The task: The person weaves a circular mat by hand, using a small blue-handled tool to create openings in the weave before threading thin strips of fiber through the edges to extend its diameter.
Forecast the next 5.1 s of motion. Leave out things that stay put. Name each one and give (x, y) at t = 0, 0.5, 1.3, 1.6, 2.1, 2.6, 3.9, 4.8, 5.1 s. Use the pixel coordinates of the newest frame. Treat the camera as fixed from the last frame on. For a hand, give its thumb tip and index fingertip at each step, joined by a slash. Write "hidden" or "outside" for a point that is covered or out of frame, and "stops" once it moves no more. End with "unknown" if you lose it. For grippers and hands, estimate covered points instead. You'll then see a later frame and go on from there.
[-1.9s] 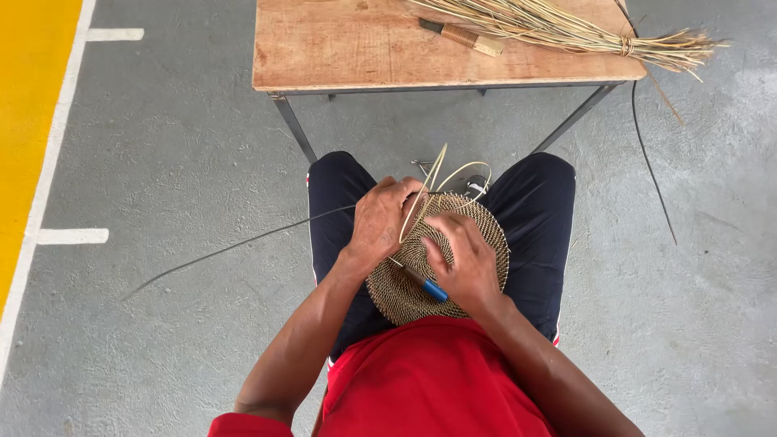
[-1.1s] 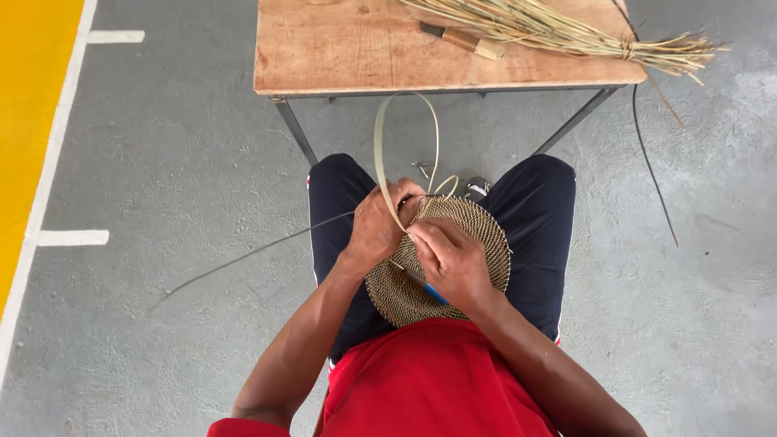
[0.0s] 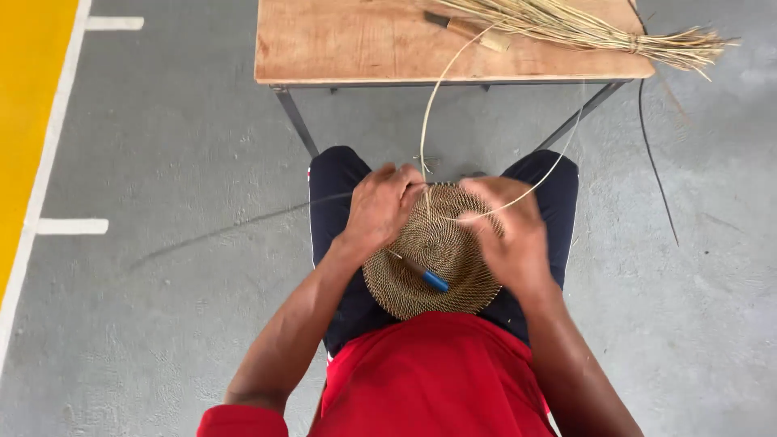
round woven mat: (435, 251) (441, 252) (443, 255) (441, 257) (443, 255) (454, 254) (440, 255) stops
pale fiber strip: (486, 32) (498, 92) (572, 107) (587, 104) (587, 120) (583, 125) (584, 118) (580, 93) (602, 100)
long dark fiber strip: (273, 215) (250, 211) (260, 235) (240, 223) (250, 238) (288, 279) (291, 287) (322, 256) (315, 248)
left hand: (423, 186)/(415, 182) (416, 193)/(406, 191) (424, 220)/(397, 222) (395, 210)/(372, 215) (411, 217)/(383, 224) (416, 224)/(399, 231) (372, 224)/(368, 207) (426, 195)/(430, 183) (430, 199)/(436, 188)
right hand: (463, 216)/(466, 188) (460, 197)/(460, 185) (454, 199)/(458, 192) (444, 201)/(454, 192) (435, 202)/(447, 193) (427, 197)/(442, 192) (466, 203)/(468, 189) (457, 195)/(460, 183) (454, 200)/(457, 187)

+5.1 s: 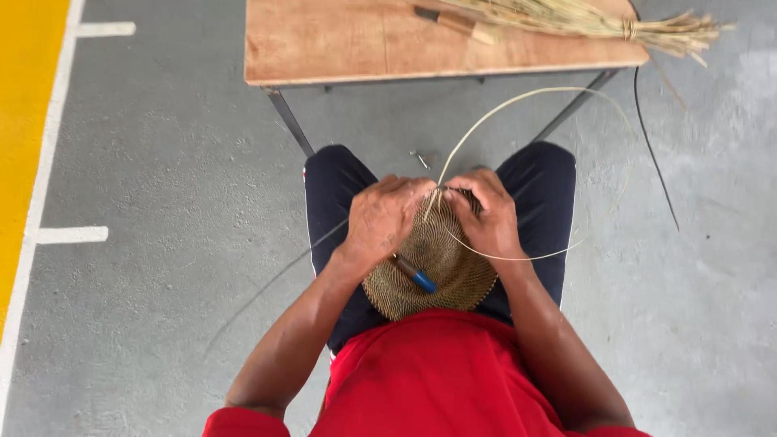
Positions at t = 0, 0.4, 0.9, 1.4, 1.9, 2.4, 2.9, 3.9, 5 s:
round woven mat: (431, 254) (429, 254) (433, 257) (434, 257) (431, 257) (431, 256) (432, 252) (434, 254) (437, 226)
blue-handled awl: (414, 273) (414, 273) (414, 273) (414, 273) (414, 273) (414, 273) (414, 273) (414, 273) (425, 247)
pale fiber strip: (595, 92) (585, 96) (513, 79) (493, 66) (447, 88) (442, 177) (449, 168) (444, 176) (430, 113)
long dark fiber strip: (310, 250) (309, 252) (304, 262) (308, 259) (308, 262) (312, 258) (315, 258) (316, 257) (401, 162)
left hand: (424, 197)/(429, 186) (424, 190)/(428, 181) (429, 193)/(430, 190) (422, 196)/(440, 179) (415, 203)/(435, 180) (416, 197)/(415, 187) (416, 194)/(417, 185) (417, 196)/(417, 187) (399, 173)/(389, 164)
right hand: (448, 197)/(451, 184) (440, 204)/(444, 189) (447, 185)/(451, 181) (437, 212)/(433, 199) (403, 264)/(400, 251) (445, 163)/(443, 153) (440, 165)/(438, 161) (435, 173)/(436, 167) (420, 264)/(429, 236)

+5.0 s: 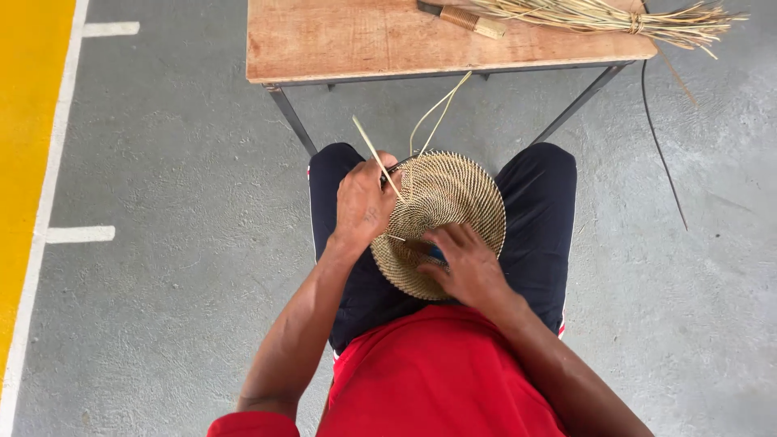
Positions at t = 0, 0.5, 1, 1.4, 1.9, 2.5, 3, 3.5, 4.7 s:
round woven mat: (438, 226) (446, 233) (452, 242) (453, 245) (454, 245) (451, 244) (454, 243) stops
blue-handled awl: (424, 248) (435, 240) (433, 249) (431, 248) (430, 246) (424, 234) (433, 242) (432, 247) (428, 232)
pale fiber strip: (431, 112) (419, 127) (420, 143) (421, 145) (424, 146) (418, 154) (425, 153) stops
long dark fiber strip: (402, 161) (400, 185) (412, 191) (414, 195) (421, 193) (404, 199) (409, 196) (412, 199) (403, 205)
left hand: (399, 173)/(390, 164) (403, 190)/(396, 178) (410, 203)/(403, 195) (411, 206)/(403, 204) (414, 206)/(405, 202) (404, 206)/(395, 205) (409, 207)/(400, 200) (410, 209)/(398, 209) (408, 211)/(397, 206)
right hand: (421, 264)/(431, 236) (423, 253)/(429, 223) (430, 221)/(427, 204) (436, 224)/(427, 207) (429, 220)/(424, 205) (419, 228)/(416, 208) (430, 221)/(419, 202) (425, 224)/(416, 204) (423, 233)/(415, 205)

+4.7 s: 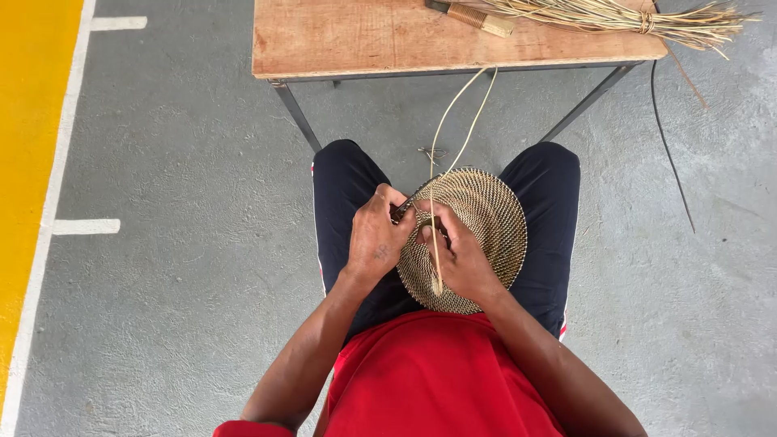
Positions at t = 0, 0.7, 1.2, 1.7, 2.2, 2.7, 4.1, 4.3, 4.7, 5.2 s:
round woven mat: (460, 240) (464, 241) (463, 240) (463, 245) (458, 243) (439, 245) (439, 252) stops
blue-handled awl: (431, 231) (435, 230) (438, 233) (436, 235) (435, 232) (436, 262) (429, 268) stops
pale fiber strip: (433, 152) (442, 147) (441, 151) (449, 154) (447, 151) (481, 137) (512, 138) (507, 115) (411, 242) (464, 170)
long dark fiber strip: (406, 204) (412, 199) (411, 197) (410, 198) (404, 195) (305, 247) (311, 239) (310, 248) (301, 252) (309, 255)
left hand: (411, 209)/(400, 205) (413, 211)/(407, 194) (411, 214)/(409, 190) (410, 216)/(411, 191) (403, 211)/(403, 183) (406, 191)/(404, 174) (430, 187)/(428, 182) (423, 183)/(422, 177) (413, 187)/(415, 184) (417, 191)/(419, 180)
right hand: (426, 232)/(418, 204) (428, 231)/(421, 203) (425, 235)/(417, 208) (427, 240)/(416, 211) (426, 238)/(417, 215) (436, 251)/(431, 224) (422, 220)/(423, 201) (421, 232)/(418, 222) (371, 396)/(350, 387) (442, 156)/(434, 144)

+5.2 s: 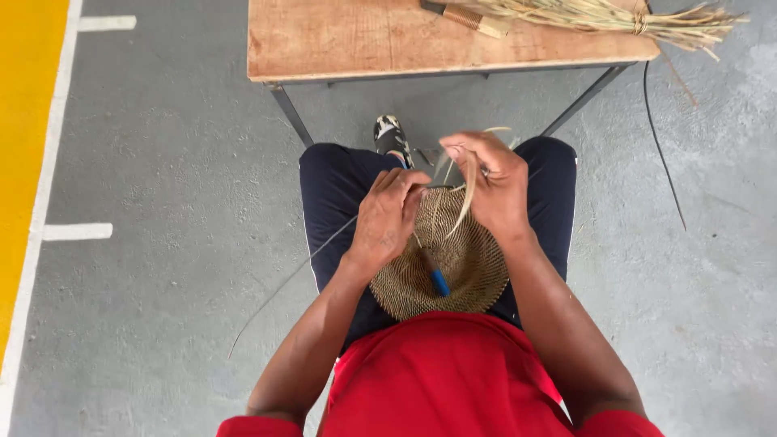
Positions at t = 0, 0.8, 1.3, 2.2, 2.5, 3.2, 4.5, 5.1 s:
pale fiber strip: (470, 170) (486, 162) (490, 161) (461, 134) (446, 153) (407, 95) (431, 50) (439, 130)
right hand: (447, 156)/(440, 144) (447, 169)/(446, 162) (446, 171)/(445, 164) (426, 215)/(427, 201) (399, 280)/(396, 261) (413, 247)/(408, 239) (432, 204)/(432, 189) (404, 310)/(397, 303)

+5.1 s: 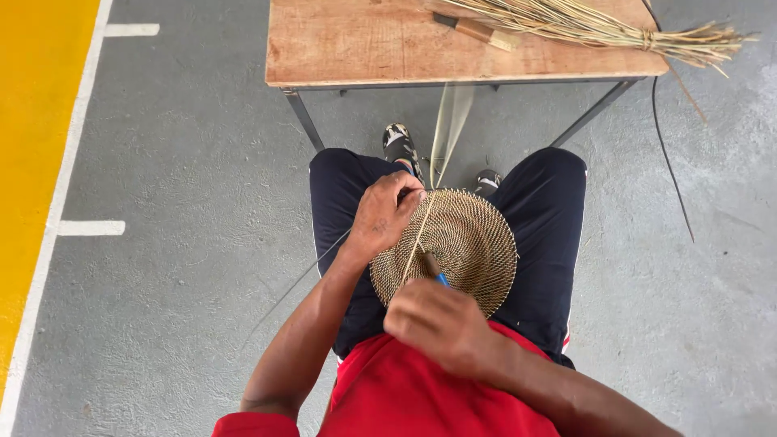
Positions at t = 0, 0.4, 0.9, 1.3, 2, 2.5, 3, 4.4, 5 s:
pale fiber strip: (442, 134) (483, 122) (477, 123) (472, 135) (459, 160) (465, 166) (462, 133) (415, 227) (383, 230)
long dark fiber strip: (319, 260) (309, 259) (315, 260) (308, 259) (307, 259) (303, 263) (302, 255) (314, 248) (310, 251)
right hand: (404, 312)/(397, 305) (439, 173)/(427, 158) (409, 257)/(401, 250) (357, 319)/(352, 310) (442, 164)/(441, 157) (440, 168)/(440, 162) (472, 179)/(472, 157) (404, 300)/(392, 295) (397, 297)/(388, 292)

